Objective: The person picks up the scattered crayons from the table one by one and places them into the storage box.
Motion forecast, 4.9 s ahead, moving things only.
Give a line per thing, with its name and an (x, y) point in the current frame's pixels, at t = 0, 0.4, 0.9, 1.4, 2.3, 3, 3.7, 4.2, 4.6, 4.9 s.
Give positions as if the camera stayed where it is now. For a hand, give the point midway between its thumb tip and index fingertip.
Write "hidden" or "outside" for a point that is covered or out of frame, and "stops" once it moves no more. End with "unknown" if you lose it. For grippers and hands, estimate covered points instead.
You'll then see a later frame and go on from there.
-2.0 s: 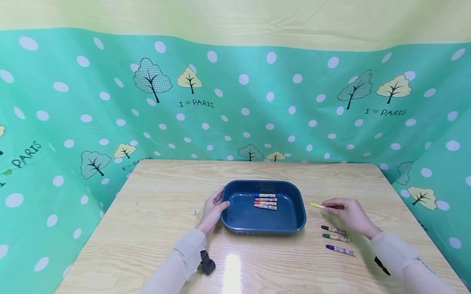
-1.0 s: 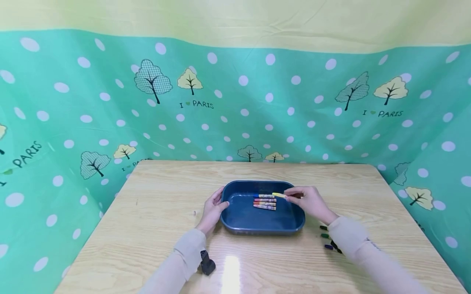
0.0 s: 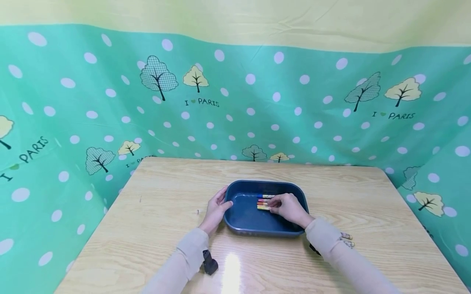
right hand: (267, 210) (267, 209) (267, 203) (269, 199) (321, 212) (334, 232) (334, 232) (335, 229) stops

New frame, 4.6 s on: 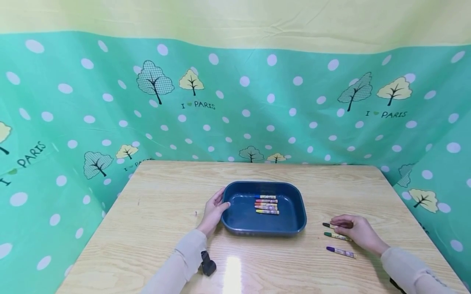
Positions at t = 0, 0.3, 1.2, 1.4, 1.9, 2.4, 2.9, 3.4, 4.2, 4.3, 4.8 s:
black crayon: (333, 226) (332, 225) (296, 201) (282, 200) (266, 203) (266, 210) (261, 230) hidden hidden hidden hidden
right hand: (331, 227) (331, 226) (293, 201) (279, 201) (263, 206) (262, 210) (262, 207) (265, 205) (322, 209) (326, 212) (335, 226)

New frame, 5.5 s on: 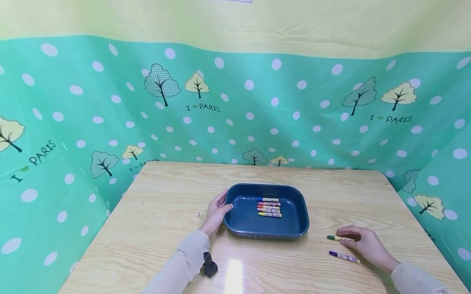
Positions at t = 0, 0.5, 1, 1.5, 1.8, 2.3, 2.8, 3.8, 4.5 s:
green crayon: (340, 238) (337, 237) (329, 217) (295, 204) (274, 208) (271, 218) stops
purple crayon: (344, 257) (344, 257) (344, 257) (344, 257) (344, 257) (344, 257) (344, 257) (344, 257) (337, 251)
right hand: (337, 239) (336, 239) (328, 218) (294, 204) (273, 209) (268, 211) (268, 209) (329, 235) (337, 257)

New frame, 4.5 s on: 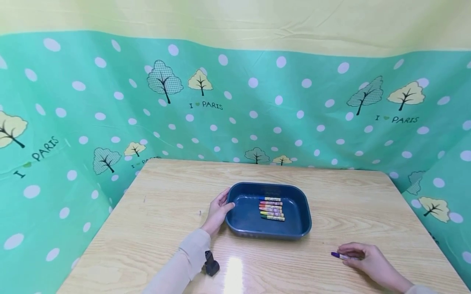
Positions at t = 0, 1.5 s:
purple crayon: (344, 257) (271, 218)
right hand: (339, 258) (267, 219)

